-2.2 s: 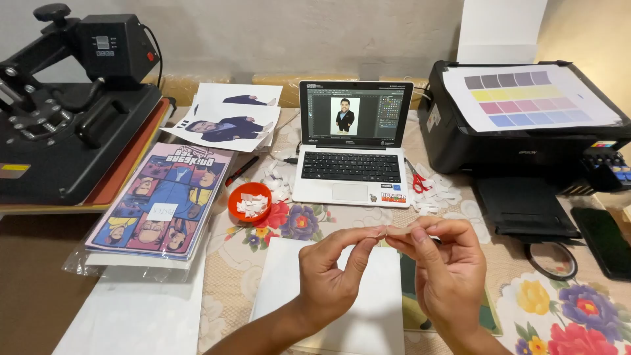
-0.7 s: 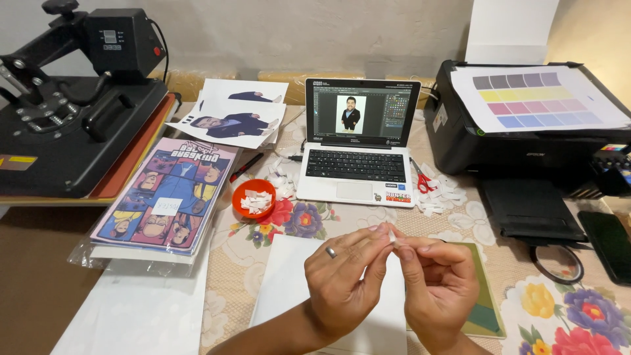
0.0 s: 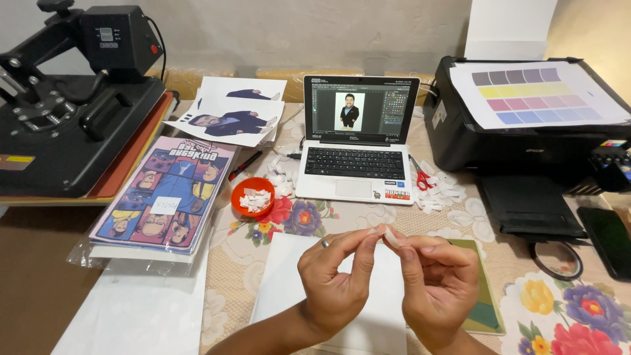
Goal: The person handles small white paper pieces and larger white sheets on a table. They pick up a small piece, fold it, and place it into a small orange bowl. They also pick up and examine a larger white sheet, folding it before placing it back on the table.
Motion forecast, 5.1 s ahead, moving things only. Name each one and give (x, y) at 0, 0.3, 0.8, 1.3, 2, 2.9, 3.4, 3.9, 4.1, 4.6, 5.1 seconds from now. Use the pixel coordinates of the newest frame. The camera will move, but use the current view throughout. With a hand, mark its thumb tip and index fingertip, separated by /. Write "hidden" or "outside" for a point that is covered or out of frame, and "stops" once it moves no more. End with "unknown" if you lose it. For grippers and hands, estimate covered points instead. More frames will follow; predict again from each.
small white paper strip: (389, 235) (391, 236) (388, 237) (397, 241) (389, 247) (392, 254) (385, 248) (316, 190) (267, 189) hidden hidden
purple anime print with white back: (288, 281) (288, 281) (288, 281) (288, 281) (288, 281) (288, 281) (288, 281) (288, 281) (288, 281) (312, 297) (321, 307)
left hand: (371, 239)/(375, 229) (367, 236)/(370, 230) (378, 242)/(381, 230) (390, 254)/(391, 234) (402, 259)/(389, 228) (388, 251)/(386, 254) (380, 234)/(376, 247) (308, 178)/(313, 179) (261, 177)/(256, 178) (242, 193)/(242, 178) (260, 203)/(261, 199)
right hand: (406, 252)/(429, 256) (410, 252)/(431, 253) (405, 254)/(425, 256) (405, 258)/(428, 253) (409, 250)/(431, 239) (403, 250)/(414, 228) (390, 254)/(408, 220) (399, 226)/(397, 215) (381, 241)/(377, 229) (368, 281)/(367, 239) (373, 283)/(375, 256)

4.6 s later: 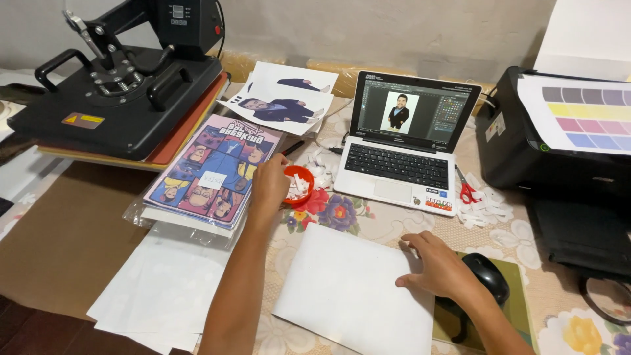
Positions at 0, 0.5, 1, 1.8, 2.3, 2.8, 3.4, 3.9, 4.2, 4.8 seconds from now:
purple anime print with white back: (357, 290) (366, 297) (380, 293) (429, 282) (327, 285) (312, 286) (134, 342) (131, 334) (125, 293) (134, 275)
left hand: (284, 178)/(285, 163) (306, 190)/(307, 186) (302, 242)/(301, 228) (289, 248)/(322, 239) (243, 260)/(317, 238) (271, 310)/(277, 287) outside (38, 346)/(54, 347) (29, 321)/(52, 317) (61, 313)/(81, 310)
right hand: (398, 284)/(402, 242) (405, 287)/(409, 261) (425, 268)/(426, 254) (425, 338)/(405, 324) (381, 343)/(389, 335) (384, 305)/(384, 299) (239, 243)/(239, 234) (206, 222)/(205, 223) (208, 212)/(196, 206) (196, 245)/(223, 230)

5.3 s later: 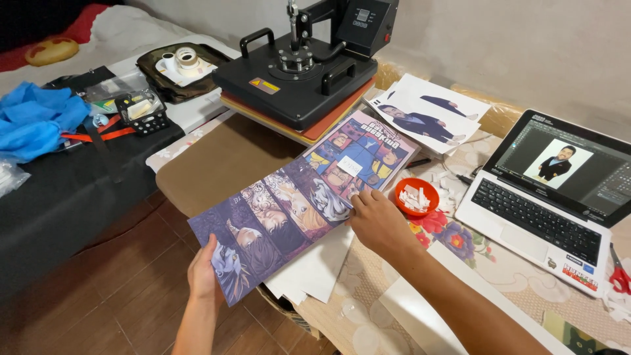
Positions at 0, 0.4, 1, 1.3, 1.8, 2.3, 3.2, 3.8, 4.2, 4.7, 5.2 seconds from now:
purple anime print with white back: (273, 225) (274, 224) (281, 222) (305, 207) (330, 184) (337, 175) (352, 163) (359, 158) stops
glossy white blank sheet: (473, 301) (473, 301) (473, 301) (473, 301) (473, 301) (473, 301) (473, 301) (473, 301) (473, 301) (473, 301) (490, 328)
left hand: (216, 235)/(224, 238) (218, 237)/(226, 241) (231, 237)/(235, 237) (251, 220)/(260, 224) (287, 215)/(287, 208) (298, 194)/(308, 201) (320, 196)/(318, 199) (326, 194)/(318, 199) (310, 200)/(302, 206) (320, 311)/(311, 266) (310, 293)/(309, 274)
right hand: (349, 223)/(364, 219) (353, 219)/(360, 220) (355, 222)/(357, 223) (350, 229)/(344, 222) (347, 237)/(345, 225) (345, 242)/(346, 225) (342, 244)/(342, 223) (343, 251)/(339, 227) (367, 271)/(357, 243) (434, 343)/(437, 315) outside/(442, 332)

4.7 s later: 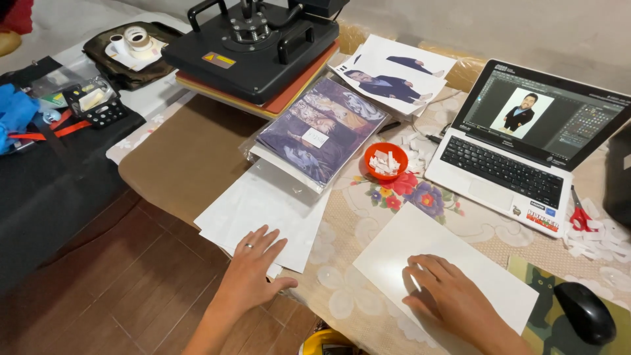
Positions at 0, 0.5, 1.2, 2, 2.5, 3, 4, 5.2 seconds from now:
glossy white blank sheet: (444, 271) (447, 279) (447, 283) (197, 209) (217, 226) (220, 209) (235, 190) (264, 160)
left hand: (297, 283)/(284, 242) (286, 267)/(283, 249) (392, 268)/(376, 223) (138, 244)/(120, 213) (173, 250)/(167, 229) (182, 235)/(175, 218) (218, 218)/(205, 204) (272, 181)/(262, 186)
right hand: (406, 300)/(408, 274) (406, 333)/(413, 288) (449, 285)/(472, 238) (319, 181)/(317, 177) (315, 177)/(303, 170) (313, 175)/(309, 174) (312, 182)/(312, 180) (306, 201)/(283, 180)

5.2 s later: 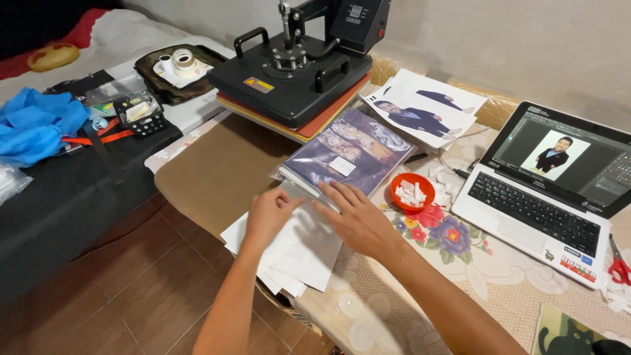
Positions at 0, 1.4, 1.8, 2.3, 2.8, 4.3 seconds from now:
white paper sheet: (296, 245) (437, 292) (493, 318) (516, 279) (521, 247) (498, 249)
clear plastic bag of prints: (345, 161) (358, 164) stops
left hand: (302, 202)/(291, 206) (392, 278)/(376, 241) (460, 264)/(465, 255) (462, 250)/(460, 242) (480, 289)/(478, 266) (472, 281)/(470, 270)
right hand: (334, 225)/(314, 203) (475, 323)/(468, 301) (540, 344)/(533, 315) (570, 333)/(606, 309) (499, 303)/(514, 295) (481, 317)/(479, 315)

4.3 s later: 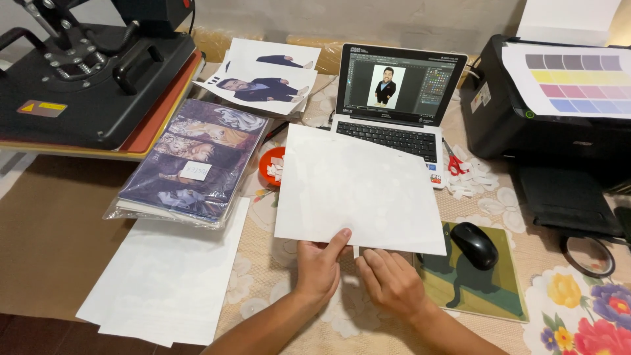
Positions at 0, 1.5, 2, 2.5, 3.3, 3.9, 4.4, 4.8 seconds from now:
white paper sheet: (358, 192) (359, 198) (349, 255) (355, 260) stops
small white paper strip: (356, 252) (368, 303) (382, 257) (362, 239) (373, 242) (372, 246) (370, 246) (408, 212)
left hand: (348, 230)/(344, 220) (329, 237)/(320, 213) (333, 285)/(330, 271) (318, 271)/(315, 275) (303, 139)/(310, 142) (308, 145)/(311, 138) (298, 134)/(309, 139) (371, 178)/(377, 177)
right hand: (361, 260)/(360, 259) (377, 313)/(376, 315) (389, 260)/(403, 258) (367, 240)/(374, 228) (378, 246)/(384, 232) (377, 251)/(382, 234) (376, 250)/(384, 234) (404, 216)/(424, 194)

